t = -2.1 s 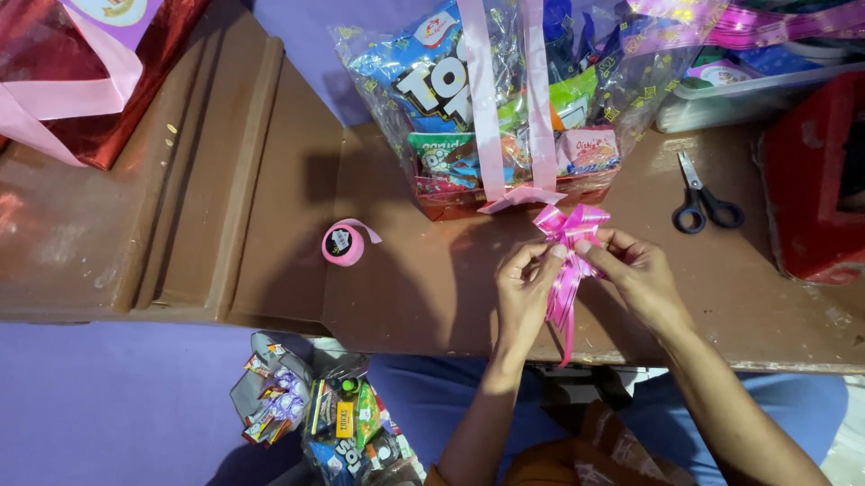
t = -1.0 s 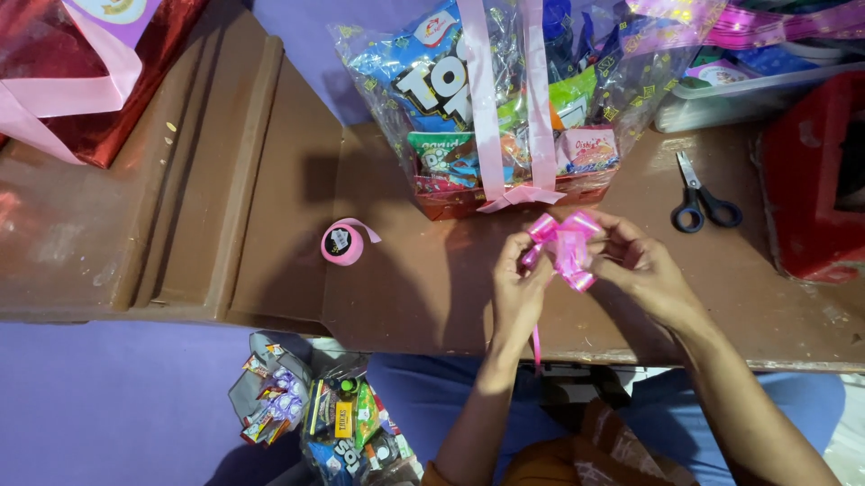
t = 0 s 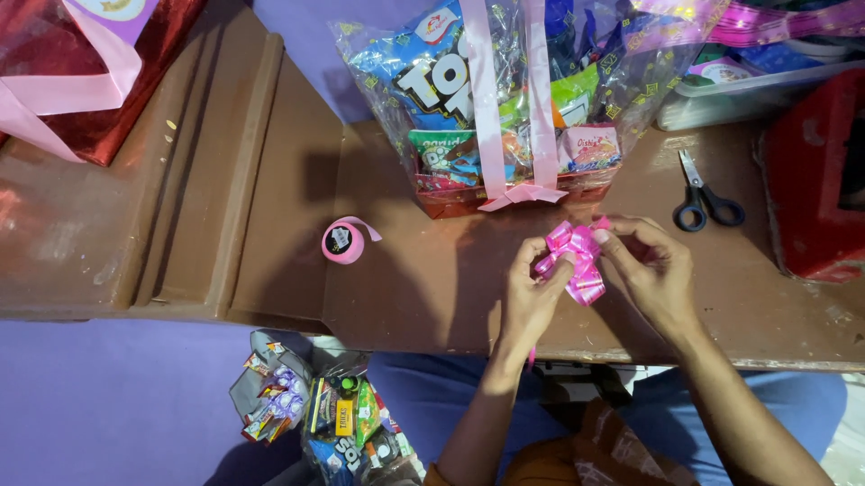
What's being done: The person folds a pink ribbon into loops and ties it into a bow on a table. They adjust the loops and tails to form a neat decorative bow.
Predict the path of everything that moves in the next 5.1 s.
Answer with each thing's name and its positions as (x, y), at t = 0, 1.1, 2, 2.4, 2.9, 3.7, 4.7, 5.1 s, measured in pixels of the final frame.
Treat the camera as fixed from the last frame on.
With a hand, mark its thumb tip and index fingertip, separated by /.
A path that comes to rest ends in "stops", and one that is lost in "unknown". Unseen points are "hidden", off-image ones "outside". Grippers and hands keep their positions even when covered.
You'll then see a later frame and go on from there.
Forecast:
left hand: (575, 261)/(565, 247) (584, 267)/(572, 253) (588, 261)/(554, 225) (573, 255)/(549, 221) (549, 241)/(538, 221) (568, 244)/(540, 215) (554, 234)/(530, 216) (552, 241)/(541, 224)
right hand: (591, 235)/(593, 225) (600, 227)/(601, 229) (587, 236)/(596, 227) (610, 229)/(601, 212) (582, 244)/(590, 256) (577, 254)/(577, 248) (576, 252)/(578, 251) (582, 257)/(583, 258)

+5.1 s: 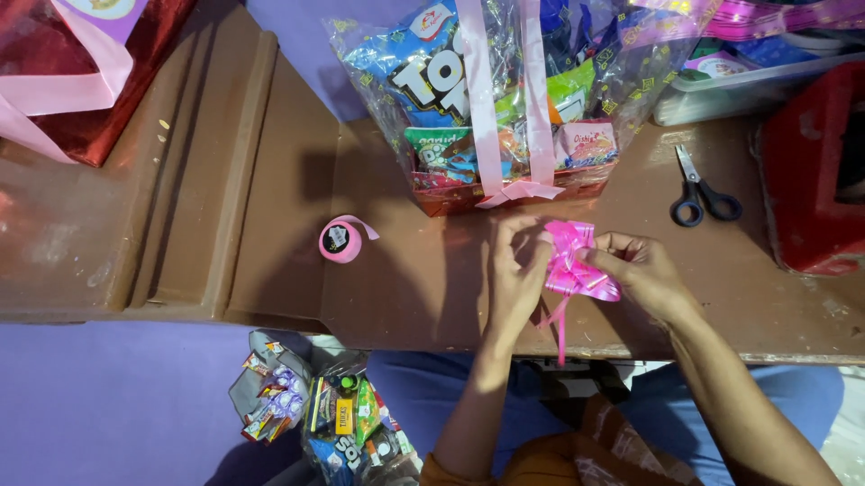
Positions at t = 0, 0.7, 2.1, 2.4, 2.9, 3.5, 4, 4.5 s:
left hand: (550, 238)/(539, 221) (548, 238)/(548, 250) (581, 254)/(540, 208) (551, 230)/(562, 212) (569, 245)/(569, 231) (559, 245)/(553, 221) (560, 241)/(554, 246) (562, 244)/(560, 241)

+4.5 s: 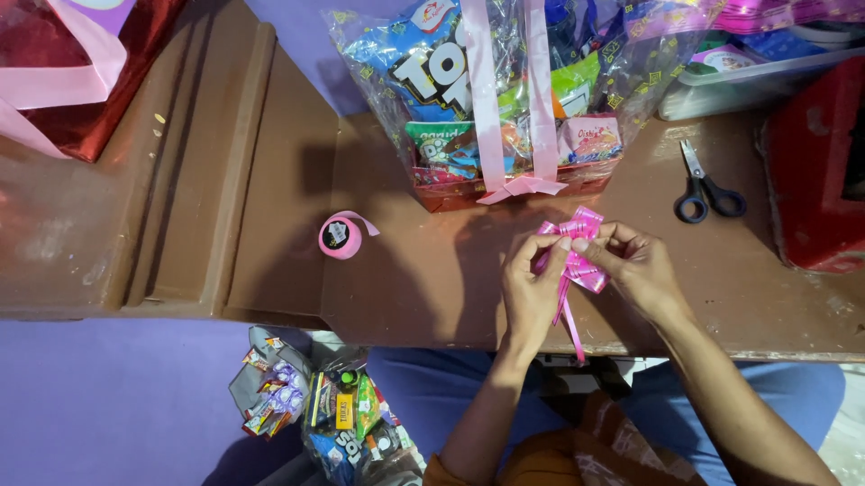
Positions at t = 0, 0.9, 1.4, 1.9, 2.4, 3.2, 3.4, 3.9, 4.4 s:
pink ribbon bow: (574, 248) (578, 242) (578, 242) (573, 239) (568, 240) (578, 247) (580, 248) (589, 248) (616, 248)
left hand: (565, 242)/(564, 239) (570, 243)/(542, 216) (577, 233)/(571, 235) (580, 231)/(577, 225) (570, 233)/(573, 225) (579, 245)/(579, 230) (581, 247)/(581, 236) (606, 255)/(589, 254) (635, 250)/(624, 256)
right hand: (570, 243)/(577, 239) (586, 236)/(591, 238) (584, 235)/(594, 238) (582, 235)/(589, 233) (595, 239)/(603, 213) (598, 243)/(598, 197) (593, 244)/(594, 198) (607, 243)/(620, 200) (627, 249)/(643, 211)

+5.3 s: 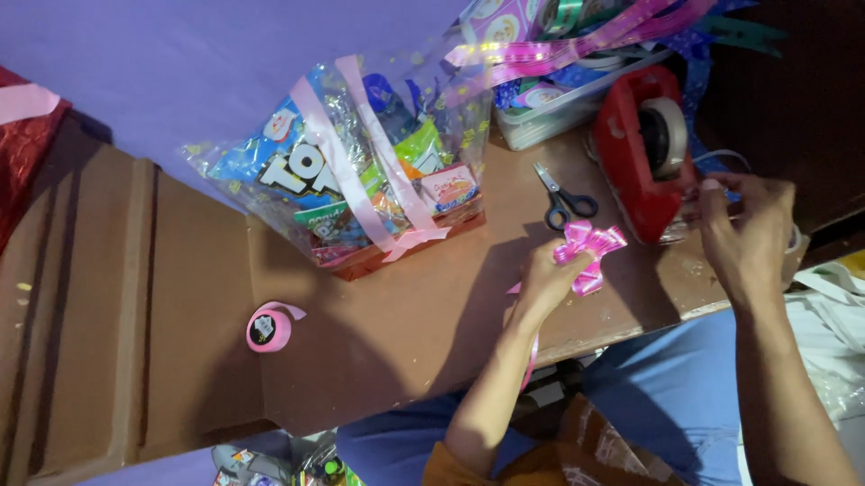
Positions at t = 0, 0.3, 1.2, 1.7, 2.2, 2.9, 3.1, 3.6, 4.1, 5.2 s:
pink ribbon bow: (588, 251) (616, 237) (607, 236) (586, 237) (534, 246) (506, 249) (504, 250) (499, 255) stops
piece of clear tape: hidden hidden (694, 204) (690, 215) (545, 246) (511, 243) (508, 241) hidden hidden hidden
left hand: (589, 256)/(585, 258) (620, 243)/(614, 246) (607, 240)/(608, 242) (587, 241)/(587, 240) (545, 254)/(539, 257) (530, 256)/(523, 253) (528, 256)/(521, 253) (511, 261)/(504, 252) (493, 283)/(499, 257) (484, 277)/(494, 254)
right hand: (713, 185)/(715, 177) (701, 181)/(698, 191) (709, 209)/(699, 221) (702, 214)/(707, 222) (555, 248)/(549, 246) (520, 251)/(515, 251) (520, 251)/(513, 249) (504, 252)/(530, 210) (508, 253)/(521, 210) (535, 279)/(509, 263)

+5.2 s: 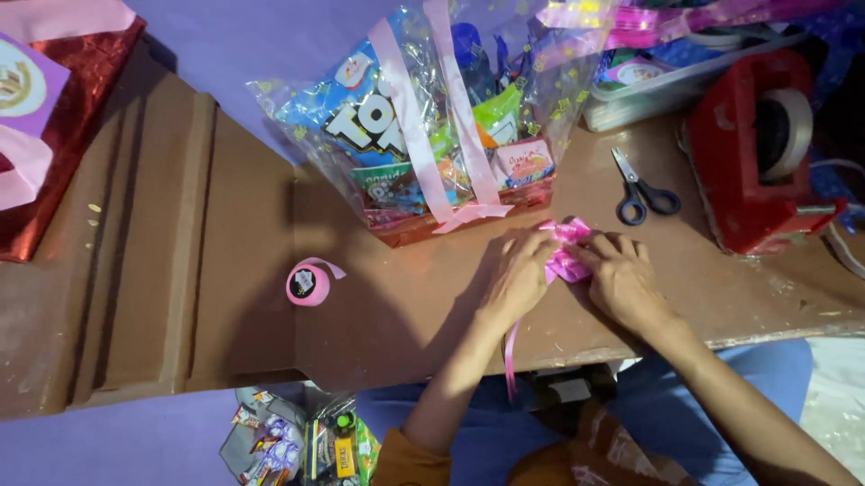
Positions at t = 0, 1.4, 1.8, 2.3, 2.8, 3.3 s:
pink ribbon bow: (566, 248) (564, 251) (558, 247) (552, 251) (540, 239) (538, 232)
left hand: (544, 267)/(559, 244) (557, 230)/(541, 207) (540, 228)/(536, 221) (547, 240)/(531, 219) (519, 224)/(517, 224) (502, 236)/(504, 227)
right hand: (601, 277)/(573, 256) (570, 234)/(571, 220) (571, 227)/(577, 206) (554, 257)/(550, 234) (559, 259)/(557, 241) (570, 253)/(561, 236)

